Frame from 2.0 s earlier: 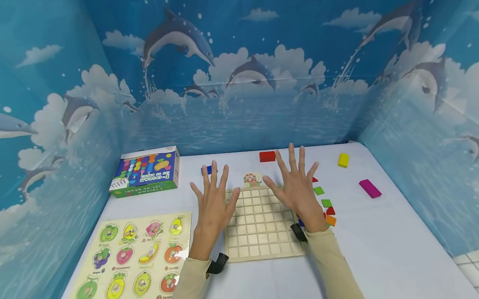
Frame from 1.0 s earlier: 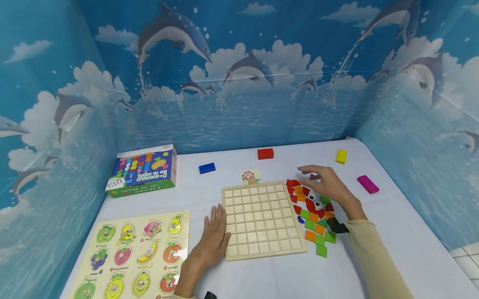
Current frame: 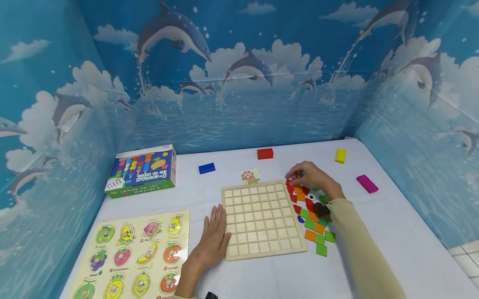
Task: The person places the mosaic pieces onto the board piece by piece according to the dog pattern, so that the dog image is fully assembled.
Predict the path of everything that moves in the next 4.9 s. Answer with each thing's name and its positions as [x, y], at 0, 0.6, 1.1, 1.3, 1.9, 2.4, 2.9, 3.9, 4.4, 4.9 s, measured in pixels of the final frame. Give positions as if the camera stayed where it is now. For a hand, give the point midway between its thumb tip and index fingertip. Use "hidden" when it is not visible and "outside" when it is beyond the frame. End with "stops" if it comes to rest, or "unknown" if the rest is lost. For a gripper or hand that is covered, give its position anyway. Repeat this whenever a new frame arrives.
red quarter-circle mosaic piece: [289, 182] [290, 182] [286, 177] [281, 178] [252, 189] [242, 187] [238, 188] [237, 192] stops
right hand: [295, 181] [296, 182] [291, 179] [285, 183] [259, 188] [248, 187] [243, 187] [246, 190] [268, 177] [302, 173]

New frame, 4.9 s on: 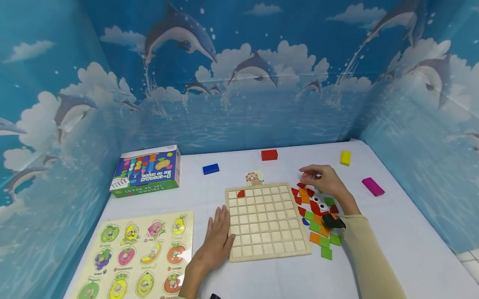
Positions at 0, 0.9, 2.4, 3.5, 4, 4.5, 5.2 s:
orange square mosaic piece: [303, 192] [304, 193] [289, 190] [249, 192] stops
right hand: [307, 177] [310, 192] [297, 187] [257, 189] [258, 191] [257, 190] [280, 179]

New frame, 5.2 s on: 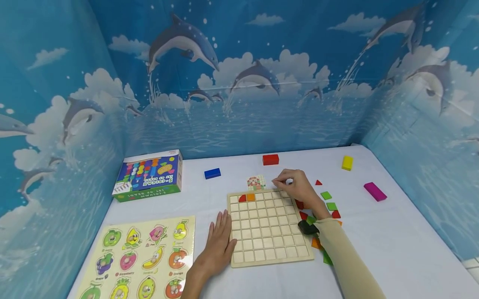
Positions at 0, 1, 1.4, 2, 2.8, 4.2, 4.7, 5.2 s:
red quarter-circle mosaic piece: hidden [302, 190] [302, 188] [296, 187] [258, 198] stops
right hand: [281, 183] [310, 189] [310, 189] [305, 188] [267, 196] [278, 193] [313, 196] [321, 203]

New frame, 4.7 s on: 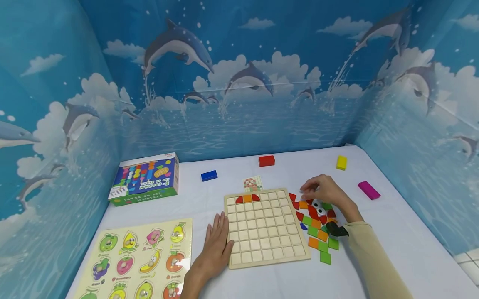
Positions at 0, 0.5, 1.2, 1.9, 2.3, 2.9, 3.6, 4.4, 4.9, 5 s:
red quarter-circle mosaic piece: [309, 201] [308, 200] [289, 194] [245, 207] [235, 208] [231, 209] stops
right hand: [308, 194] [316, 201] [293, 196] [253, 204] [241, 204] [238, 205] [241, 197] [284, 183] [307, 188] [311, 192]

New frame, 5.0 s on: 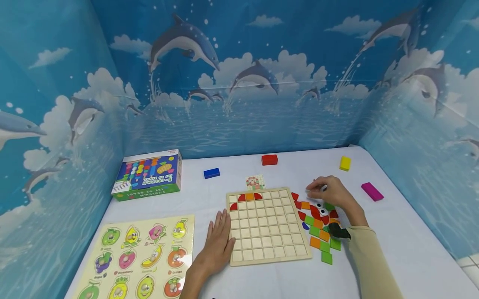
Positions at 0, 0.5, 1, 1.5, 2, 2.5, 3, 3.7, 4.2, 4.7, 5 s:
white eye mosaic piece: [319, 205] [319, 205] [320, 204] [300, 200] [275, 202] [249, 205] [242, 207] stops
right hand: [314, 192] [325, 203] [325, 204] [307, 199] [281, 199] [256, 202] [247, 203] [247, 205] [257, 196] [295, 179] [313, 180]

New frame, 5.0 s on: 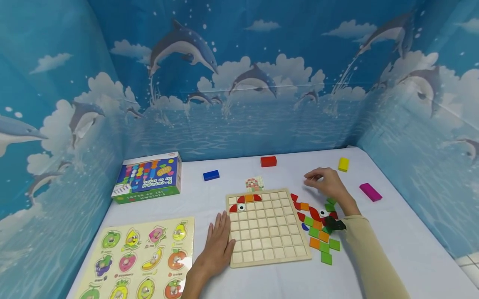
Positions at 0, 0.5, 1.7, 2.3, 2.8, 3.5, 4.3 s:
small red triangle mosaic piece: [315, 183] [315, 183] [271, 199] [252, 207] stops
right hand: [312, 180] [321, 184] [279, 196] [257, 204] [257, 205] [257, 206] [259, 201]

